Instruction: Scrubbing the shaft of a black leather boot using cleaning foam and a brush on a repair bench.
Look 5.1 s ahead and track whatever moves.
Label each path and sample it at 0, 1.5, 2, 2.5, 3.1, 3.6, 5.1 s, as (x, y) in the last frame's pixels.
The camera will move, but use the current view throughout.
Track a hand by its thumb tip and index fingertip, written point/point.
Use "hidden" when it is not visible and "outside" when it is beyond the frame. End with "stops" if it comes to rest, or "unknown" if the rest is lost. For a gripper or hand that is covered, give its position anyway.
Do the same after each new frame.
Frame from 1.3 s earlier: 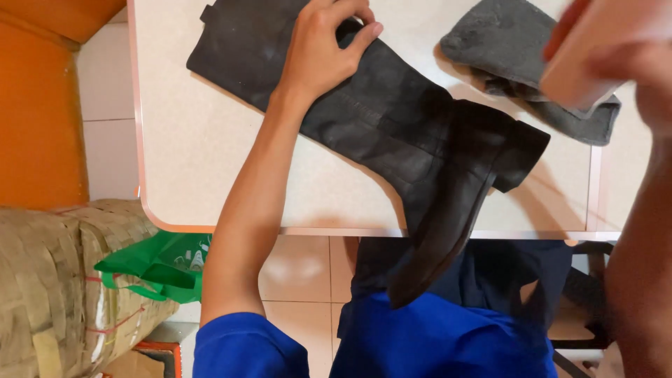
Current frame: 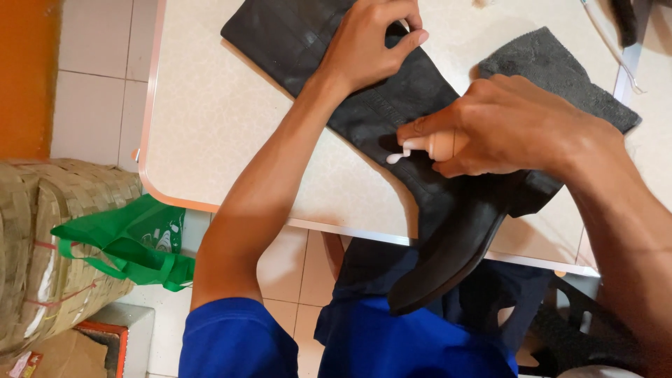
black leather boot: (404, 121) (395, 122) (395, 120) (398, 124) (382, 121) stops
white foam pump bottle: (462, 144) outside stops
white-handled scrub brush with grey bristles: hidden outside outside (574, 143) (494, 107) (489, 109) (497, 113)
left hand: (425, 32)/(415, 39) (412, 18)/(406, 23) (413, 27)/(398, 31) (430, 65)/(418, 54) (430, 75)/(416, 54) stops
right hand: (454, 164)/(401, 141) outside unknown

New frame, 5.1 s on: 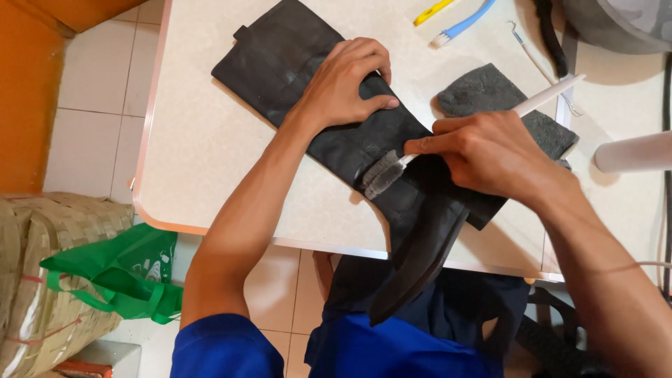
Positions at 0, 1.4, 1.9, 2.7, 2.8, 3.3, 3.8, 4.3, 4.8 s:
black leather boot: (362, 142) (360, 147) (360, 134) (365, 115) (359, 115) (344, 124) (365, 112) (366, 116) (361, 130)
white-handled scrub brush with grey bristles: (462, 134) (480, 99) (460, 130) (459, 127) (451, 131) (477, 121) (485, 142) (450, 150) (478, 122)
left hand: (398, 104)/(385, 85) (399, 104)/(384, 84) (376, 68)/(361, 38) (290, 2)/(303, 3) (303, 6)/(321, 6) (291, 24)/(307, 26) (318, 28)/(337, 27) (333, 54)/(354, 51) (335, 56)/(358, 51)
right hand: (473, 152)/(413, 147) (468, 131)/(414, 118) (458, 145)/(405, 131) (448, 138)/(415, 140) (442, 141)/(408, 143) (461, 144)/(415, 134) (467, 136)/(440, 137) (404, 174)/(400, 146) (399, 158)/(415, 137)

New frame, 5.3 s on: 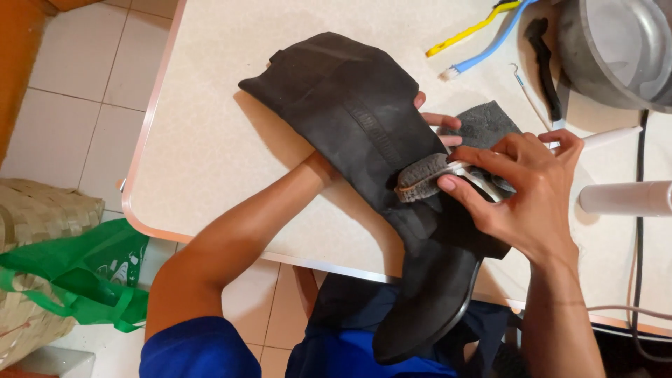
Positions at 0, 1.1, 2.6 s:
white-handled scrub brush with grey bristles: (504, 158) (487, 161) (511, 169)
left hand: (366, 88)/(395, 86) (407, 107)/(412, 111) (397, 112)/(411, 112)
right hand: (439, 181)/(453, 159) (427, 176)/(439, 161) (443, 193)/(454, 168)

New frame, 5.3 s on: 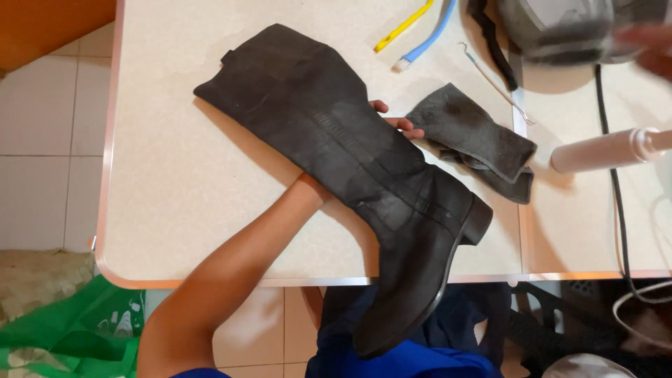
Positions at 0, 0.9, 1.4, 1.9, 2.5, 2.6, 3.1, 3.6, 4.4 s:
white-handled scrub brush with grey bristles: (625, 44) (471, 162) (483, 204) (490, 202) (510, 168) (498, 168) (478, 182) (494, 183) (521, 175)
left hand: (353, 105)/(381, 106) (343, 106)/(378, 110) (341, 104)/(378, 112) (343, 104)/(379, 111) (345, 102)/(383, 107) (351, 98)/(388, 104) (365, 89)/(396, 79) (360, 90)/(390, 78) (360, 87)/(398, 83)
right hand: (553, 124)/(525, 107) (437, 184)/(406, 171) (463, 213)/(421, 199) (463, 205)/(424, 195) (465, 174)/(450, 153) (454, 168)/(439, 150) (446, 182)/(423, 168) (454, 185)/(434, 168) (481, 189)/(456, 177)

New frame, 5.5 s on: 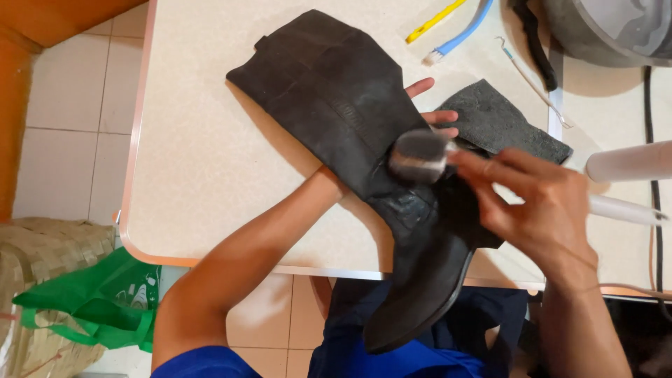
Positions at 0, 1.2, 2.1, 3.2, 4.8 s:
white-handled scrub brush with grey bristles: (514, 182) (514, 176) (508, 167) (485, 190) (522, 184)
left hand: (388, 77)/(429, 80) (397, 95)/(425, 80) (380, 81)/(417, 80) stops
right hand: (467, 166)/(450, 154) (463, 158)/(455, 144) (459, 152)/(454, 138) (441, 174)/(428, 158) (474, 189)/(457, 169)

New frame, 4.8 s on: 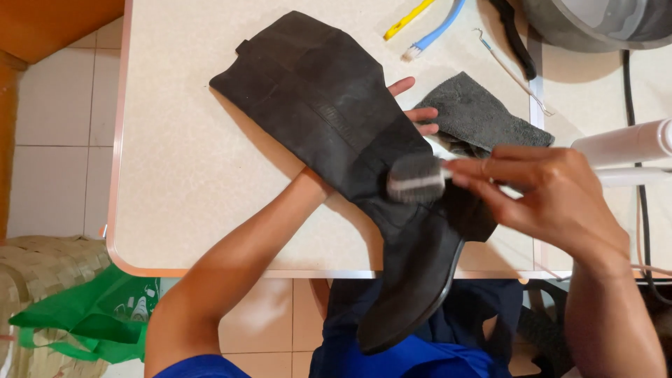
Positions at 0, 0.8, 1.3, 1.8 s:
black leather boot: (357, 149) (367, 156) (354, 141) (339, 139)
white-handled scrub brush with grey bristles: (509, 176) (631, 111) outside outside
left hand: (369, 80)/(412, 79) (353, 78)/(392, 70) (337, 74)/(375, 69) (305, 101)/(333, 95)

